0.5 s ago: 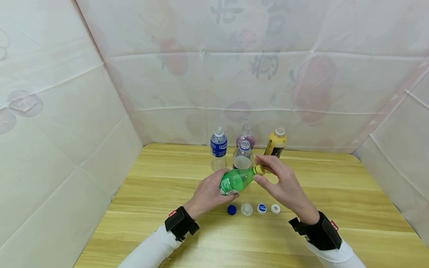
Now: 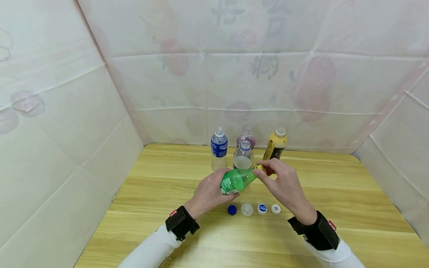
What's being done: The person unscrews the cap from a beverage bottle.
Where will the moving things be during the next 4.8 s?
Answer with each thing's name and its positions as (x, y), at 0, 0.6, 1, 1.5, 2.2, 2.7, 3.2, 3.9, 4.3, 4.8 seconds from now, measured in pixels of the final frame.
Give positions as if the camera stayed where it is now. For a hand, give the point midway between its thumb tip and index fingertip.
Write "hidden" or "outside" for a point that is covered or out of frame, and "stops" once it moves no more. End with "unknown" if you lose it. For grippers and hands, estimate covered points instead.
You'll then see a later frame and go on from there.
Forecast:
green plastic soda bottle: (233, 182) (233, 182) (233, 182) (233, 182) (232, 181) (229, 181) (222, 177) (218, 173) (215, 172) (212, 168)
yellow bottle cap: (259, 169) (259, 169) (260, 168) (259, 167) (259, 168) (262, 167) (276, 179) (286, 199) (285, 207) (287, 208)
left hand: (232, 185) (232, 185) (232, 185) (232, 185) (231, 185) (230, 184) (222, 180) (218, 177) (216, 175) (213, 171)
right hand: (254, 171) (254, 170) (254, 168) (255, 169) (255, 170) (259, 170) (272, 183) (281, 204) (282, 213) (283, 214)

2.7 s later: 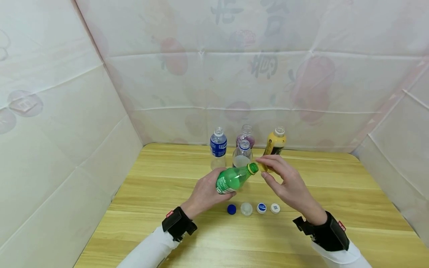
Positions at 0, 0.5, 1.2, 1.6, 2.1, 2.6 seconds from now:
green plastic soda bottle: (229, 181) (221, 177) (217, 173) (214, 171) (211, 168) (211, 164)
yellow bottle cap: (261, 166) (276, 178) (285, 198) (285, 206) (287, 208) (288, 208)
left hand: (229, 184) (221, 180) (217, 176) (215, 175) (212, 170) (213, 165)
right hand: (259, 170) (271, 182) (280, 203) (282, 212) (282, 214) (289, 185)

